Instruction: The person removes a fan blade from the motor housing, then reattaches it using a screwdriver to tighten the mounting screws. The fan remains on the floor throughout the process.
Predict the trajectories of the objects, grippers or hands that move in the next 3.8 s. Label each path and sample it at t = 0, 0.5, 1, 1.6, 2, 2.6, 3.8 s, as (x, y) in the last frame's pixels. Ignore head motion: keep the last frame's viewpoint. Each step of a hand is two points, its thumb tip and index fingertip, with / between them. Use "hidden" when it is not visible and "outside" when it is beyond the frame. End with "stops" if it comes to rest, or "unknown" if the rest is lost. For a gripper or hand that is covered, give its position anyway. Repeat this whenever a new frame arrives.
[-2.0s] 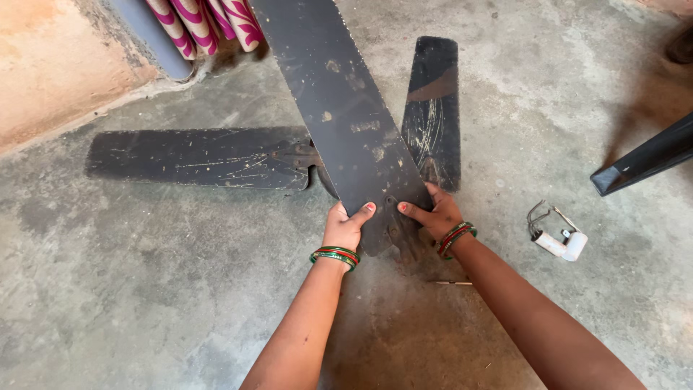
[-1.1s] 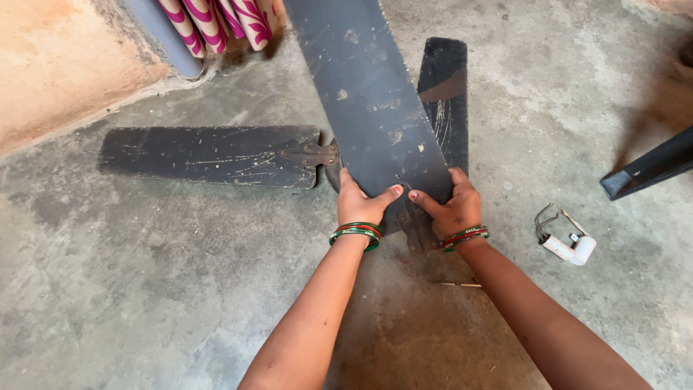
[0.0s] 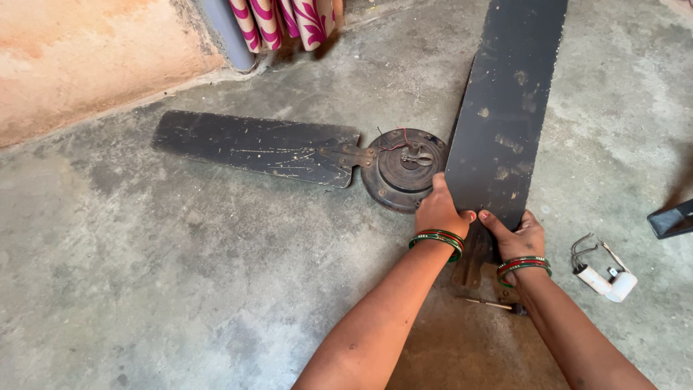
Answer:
dark fan blade with rusty bracket: (509, 92) (516, 89) (509, 85) (510, 92) (506, 95) (500, 94) (340, 83)
left hand: (473, 215)/(441, 177) (482, 216)/(441, 181) (467, 204)/(442, 168) (472, 201)/(446, 176) (469, 205)/(444, 176) (456, 202)/(423, 171) (449, 180)/(442, 159)
right hand: (484, 213)/(496, 211) (489, 201)/(504, 198) (505, 196)/(503, 192) (498, 206)/(507, 193) (489, 205)/(504, 192) (492, 199)/(504, 189) (500, 185)/(518, 166)

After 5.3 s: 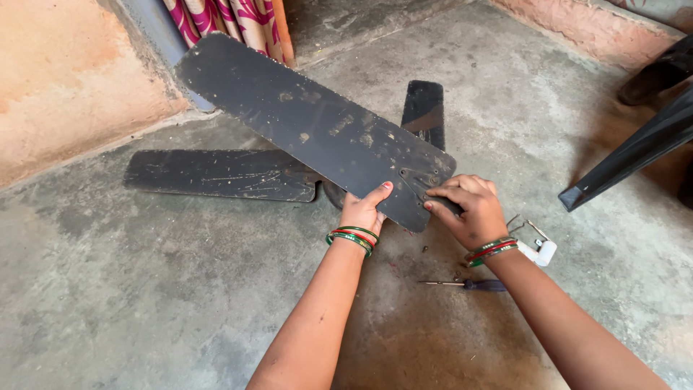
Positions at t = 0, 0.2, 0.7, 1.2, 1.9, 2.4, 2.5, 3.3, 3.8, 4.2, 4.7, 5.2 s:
dark fan blade with rusty bracket: (316, 128) (312, 125) (313, 109) (347, 84) (387, 93) (382, 93) (378, 93) (396, 88) (400, 73) (444, 62) (475, 234) (458, 299)
left hand: (389, 184)/(381, 171) (388, 185)/(380, 170) (391, 185)/(382, 171) (410, 153)/(400, 146) (403, 179)/(401, 159) (402, 179)/(396, 155) (401, 180)/(395, 155) (404, 177)/(402, 154) (393, 161)/(393, 136) (354, 155)/(366, 137) (388, 213)/(401, 202) (394, 260)/(408, 253)
right hand: (429, 207)/(431, 195) (425, 204)/(428, 194) (427, 202)/(425, 199) (419, 207)/(420, 179) (472, 176)/(452, 183) (466, 176)/(455, 181) (461, 181)/(455, 181) (453, 190)/(449, 176) (446, 177)/(451, 154) (427, 187)/(429, 139) (432, 248)/(431, 204) (431, 318)/(444, 243)

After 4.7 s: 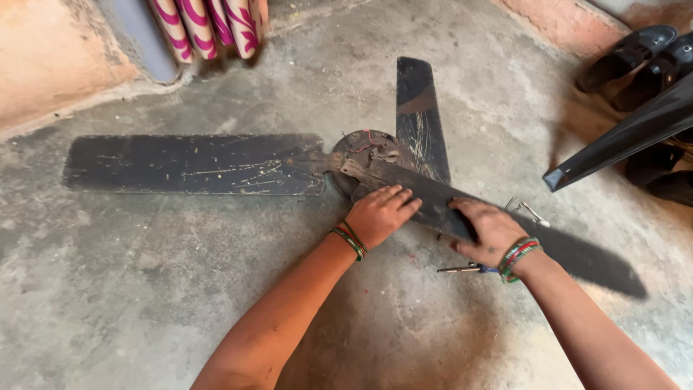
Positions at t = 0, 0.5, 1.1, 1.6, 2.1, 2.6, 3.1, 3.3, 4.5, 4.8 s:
dark fan blade with rusty bracket: (504, 233) (482, 294) (480, 308) (471, 311) (466, 312) (460, 304) (458, 300) (459, 301) (428, 330) (433, 330)
left hand: (405, 211)/(418, 199) (411, 259)/(425, 251) (398, 251)/(413, 235) (395, 242)/(406, 222) (394, 242)/(410, 222) (337, 212)/(340, 171) (345, 199)/(355, 174) (372, 244)/(396, 215) (376, 278)/(396, 264) (392, 268)/(409, 253)
right hand: (455, 246)/(452, 201) (453, 314)/(455, 238) (446, 327)/(457, 259) (431, 328)/(446, 261) (426, 327)/(448, 260) (417, 313)/(447, 249) (408, 274)/(437, 230) (429, 274)/(462, 242) (478, 261)/(477, 255) (484, 260)/(483, 256)

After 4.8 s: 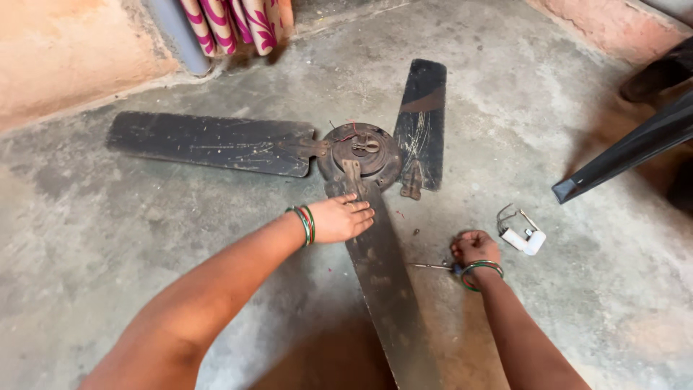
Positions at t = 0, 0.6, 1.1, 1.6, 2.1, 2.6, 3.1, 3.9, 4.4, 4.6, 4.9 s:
dark fan blade with rusty bracket: (387, 287) (395, 261) (412, 266) (423, 257) stops
small dark mounting screw: (455, 245) (435, 209) (417, 177) (379, 167) (375, 164) stops
left hand: (354, 229)/(372, 217) (361, 219)/(379, 208) (384, 231)/(397, 218) (389, 223)/(399, 208) stops
right hand: (460, 240)/(460, 236) (423, 222)/(419, 217) (428, 184)/(427, 180) (394, 175)/(394, 170) (389, 168)/(387, 163) (388, 171)/(386, 165) (385, 169)/(383, 163) stops

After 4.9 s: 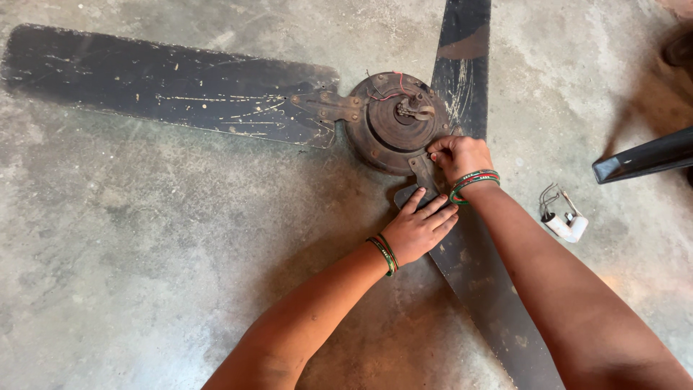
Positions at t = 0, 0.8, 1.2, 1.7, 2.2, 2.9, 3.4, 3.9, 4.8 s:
blue-handled screwdriver: (517, 265) (517, 265) (517, 265) (517, 265) (517, 265) (517, 265) (517, 265) (522, 251) (495, 175)
right hand: (435, 157)/(432, 149) (441, 154)/(436, 149) (435, 156)/(431, 149) (431, 154)/(432, 152) (434, 149)/(441, 150) (428, 154)/(431, 153) (535, 201)/(540, 198) (529, 262)/(533, 250) (516, 159)/(512, 146)

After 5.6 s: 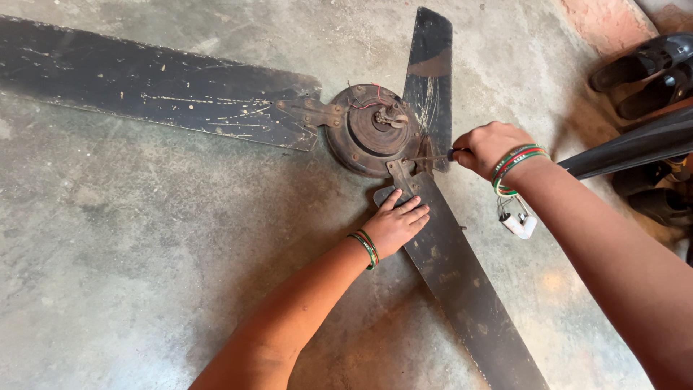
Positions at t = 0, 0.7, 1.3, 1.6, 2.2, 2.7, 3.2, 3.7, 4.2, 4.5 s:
blue-handled screwdriver: (449, 155) (447, 156) (448, 153) (444, 151) (441, 142) (445, 144) (447, 145) (449, 142) (442, 145) (443, 144)
right hand: (457, 157)/(456, 153) (456, 156)/(451, 151) (462, 158)/(460, 146) (447, 147)/(459, 141) (443, 128)/(462, 126) (451, 131)/(468, 127) (454, 145)/(471, 126) (462, 138)/(466, 121) (444, 139)/(465, 116) (444, 148)/(457, 128)

